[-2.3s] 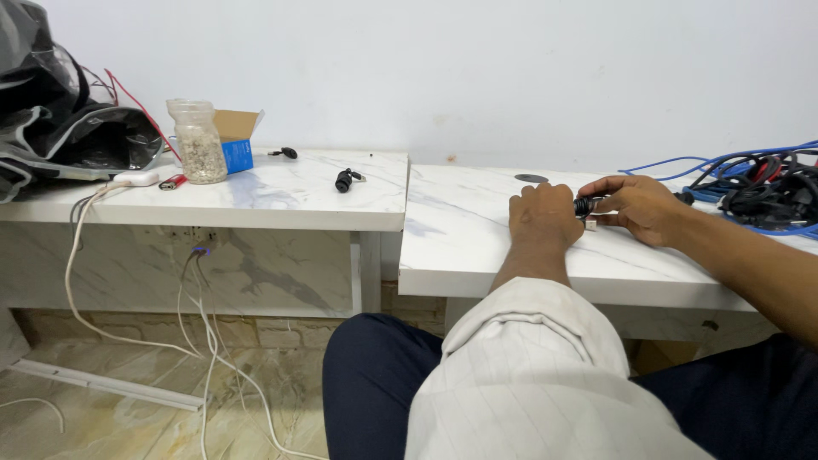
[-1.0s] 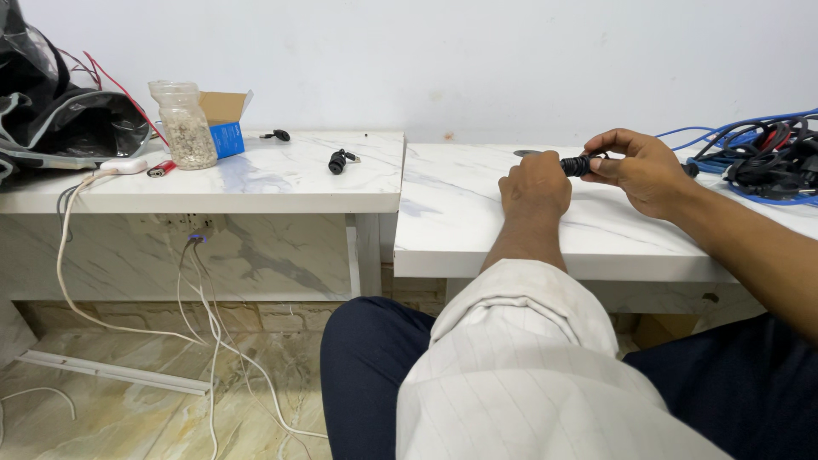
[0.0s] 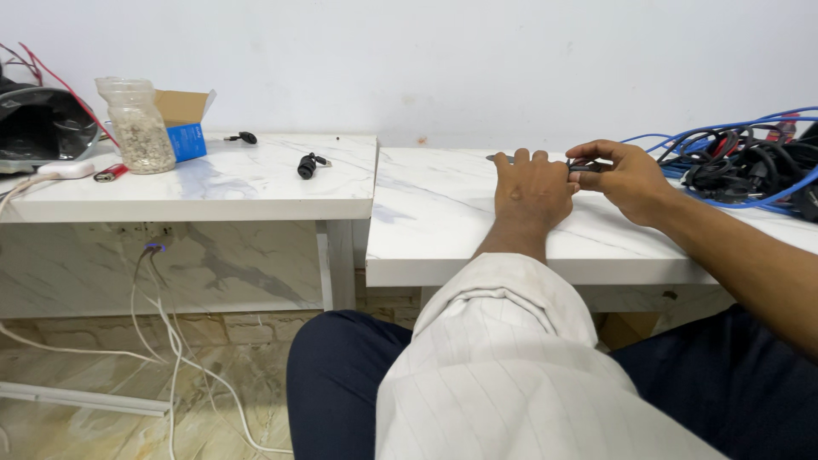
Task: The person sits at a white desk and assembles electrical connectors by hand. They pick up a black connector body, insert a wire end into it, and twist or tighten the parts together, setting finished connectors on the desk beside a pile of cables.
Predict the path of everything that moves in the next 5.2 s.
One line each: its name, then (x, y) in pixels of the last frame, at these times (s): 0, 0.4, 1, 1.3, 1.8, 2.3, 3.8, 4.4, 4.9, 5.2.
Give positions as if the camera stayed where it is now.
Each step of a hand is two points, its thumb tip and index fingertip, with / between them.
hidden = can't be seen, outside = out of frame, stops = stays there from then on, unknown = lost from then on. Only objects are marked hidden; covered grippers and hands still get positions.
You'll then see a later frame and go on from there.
left hand: (571, 188)/(555, 186) (564, 178)/(570, 167) (584, 189)/(557, 168) (572, 180)/(567, 169) (556, 177)/(562, 167) (572, 189)/(565, 162) (557, 182)/(560, 176) (585, 187)/(570, 191) (541, 173)/(547, 171) (572, 188)/(558, 192)
right hand: (574, 179)/(568, 158) (584, 187)/(580, 172) (604, 171)/(608, 166) (598, 174)/(605, 170) (607, 170)/(599, 162) (603, 174)/(590, 164) (592, 176)/(583, 165) (602, 166)/(599, 161) (610, 176)/(596, 169) (615, 169)/(604, 163)

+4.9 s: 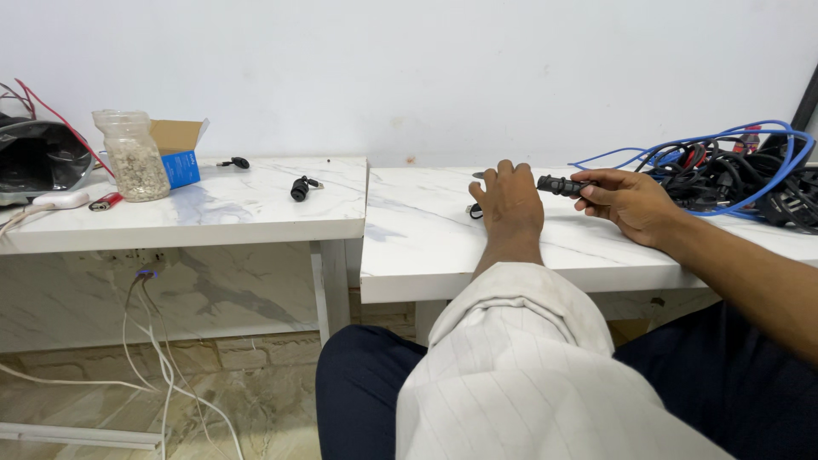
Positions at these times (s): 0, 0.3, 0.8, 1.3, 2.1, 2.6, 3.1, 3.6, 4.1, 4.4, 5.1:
black cylindrical connector with thin cord: (566, 188) (572, 186) (570, 196) (574, 197) (597, 178) (579, 188) (590, 191) (587, 179) (582, 182) (575, 187) (553, 198)
left hand: (523, 188)/(528, 185) (552, 201)/(540, 206) (541, 197)/(539, 201) (534, 200)/(532, 199) (531, 195)/(530, 192) (528, 201)/(519, 190) (544, 191)/(508, 170) (504, 200)/(508, 203) (525, 192)/(526, 186) (561, 202)/(556, 182) (546, 202)/(533, 175)
right hand: (587, 189)/(574, 182) (592, 182)/(582, 177) (578, 201)/(559, 192) (572, 211)/(564, 194) (601, 183)/(607, 175) (587, 196)/(588, 176) (591, 201)/(595, 183) (606, 188)/(601, 169) (600, 189)/(594, 171) (580, 189)/(572, 177) (557, 198)/(545, 199)

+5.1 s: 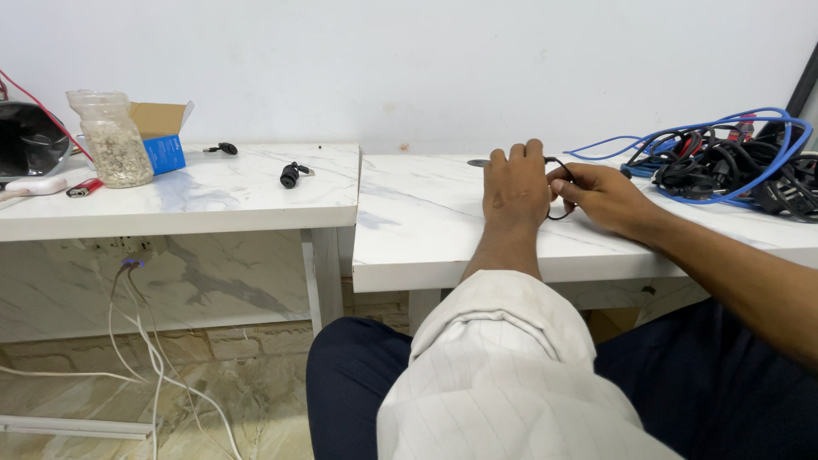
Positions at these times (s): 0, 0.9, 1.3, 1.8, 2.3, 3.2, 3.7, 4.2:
black cylindrical connector with thin cord: (552, 187) (519, 186) (528, 190) (526, 188) (530, 181) (510, 164) (509, 165) (528, 176)
left hand: (544, 191)/(532, 163) (492, 166)/(475, 156) (512, 179)/(501, 169) (509, 169)/(501, 166) (519, 165)/(505, 161) (498, 158)/(491, 162) (499, 164)/(492, 163) (530, 177)/(512, 171)
right hand: (556, 187)/(544, 188) (547, 194)/(560, 196) (553, 196)/(549, 151) (554, 202)/(560, 173) (530, 173)/(523, 162) (517, 176)/(525, 196) (530, 183)/(530, 178) (533, 182)/(531, 175)

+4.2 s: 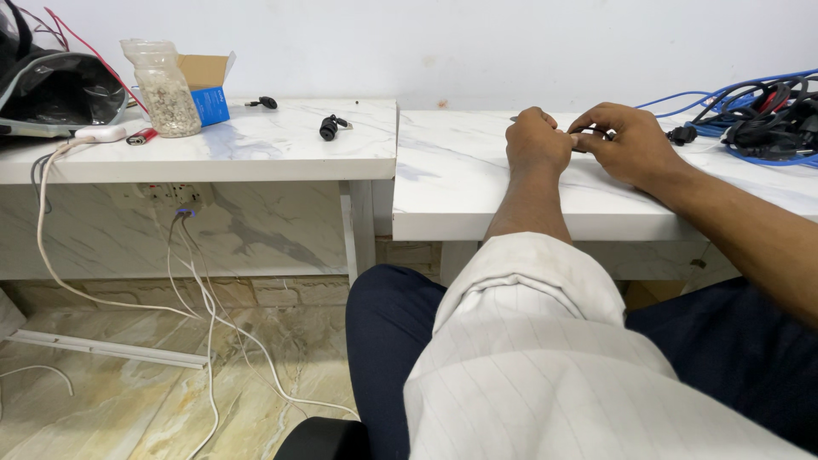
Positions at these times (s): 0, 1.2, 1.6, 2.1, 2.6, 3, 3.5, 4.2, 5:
black cylindrical connector with thin cord: (571, 137) (594, 128) (585, 136) (564, 115) (564, 120) (572, 125) (587, 141) (576, 126) (586, 141)
left hand: (573, 138)/(554, 131) (576, 120)/(576, 114) (570, 125)/(571, 121) (546, 119)/(544, 118) (558, 122)/(547, 118) (553, 135)/(544, 123) (572, 137)/(577, 128) (562, 123)/(561, 118) (581, 141)/(562, 130)
right hand: (576, 143)/(575, 137) (604, 96)/(586, 123) (596, 106)/(585, 138) (571, 117)/(583, 163) (572, 142)/(576, 139) (577, 135)/(574, 129) (596, 126)/(590, 122) (569, 155)/(582, 175) (584, 147)/(589, 139)

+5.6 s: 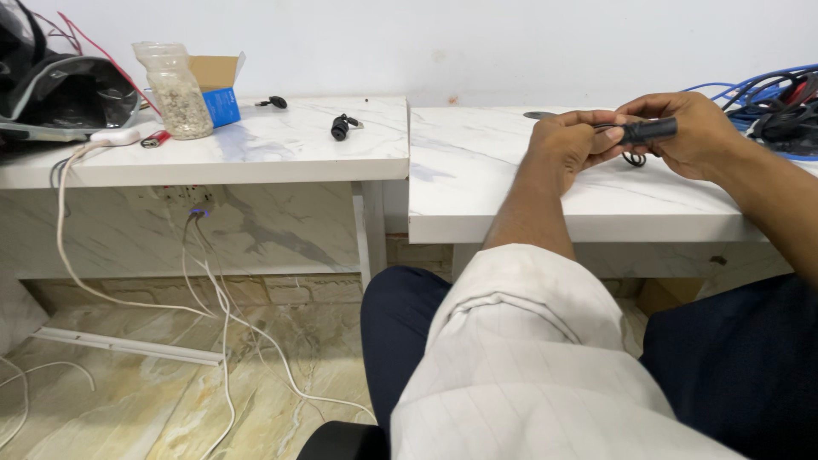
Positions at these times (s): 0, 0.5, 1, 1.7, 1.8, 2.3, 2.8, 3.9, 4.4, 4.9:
black cylindrical connector with thin cord: (635, 130) (601, 118) (604, 125) (629, 146) (633, 142) (601, 123) (608, 131) (616, 119) (598, 130) (608, 146)
left hand: (617, 133)/(614, 121) (588, 128)/(579, 118) (593, 133)/(583, 124) (616, 141)/(622, 128) (616, 141)/(622, 125) (588, 127)/(583, 115) (598, 134)/(588, 128) (597, 126)/(591, 115) (577, 137)/(580, 125) (585, 141)/(586, 132)
right hand: (624, 115)/(614, 119) (607, 150)/(607, 144) (614, 153)/(618, 141) (635, 125)/(635, 120) (637, 121)/(635, 115) (603, 167)/(606, 155) (614, 139)/(620, 128) (607, 157)/(607, 150) (612, 166)/(604, 160) (623, 132)/(625, 143)

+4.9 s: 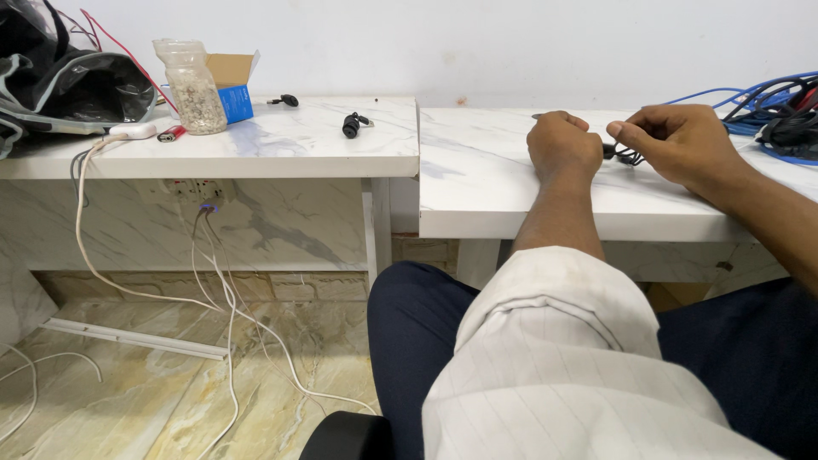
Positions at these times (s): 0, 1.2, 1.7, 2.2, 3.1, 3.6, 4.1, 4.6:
black cylindrical connector with thin cord: (606, 149) (634, 164) (639, 168) (634, 138) (592, 142) (599, 140) (604, 148) (608, 145)
left hand: (583, 144)/(584, 136) (624, 155)/(639, 143) (635, 169)/(636, 154) (622, 134)/(613, 126) (576, 140)/(578, 129) (584, 140)/(586, 131) (591, 137)/(600, 127) (587, 140)/(594, 132)
right hand: (620, 135)/(622, 146) (637, 120)/(627, 115) (640, 119)/(626, 116) (637, 115)/(628, 117) (599, 163)/(601, 167) (607, 132)/(604, 125) stops

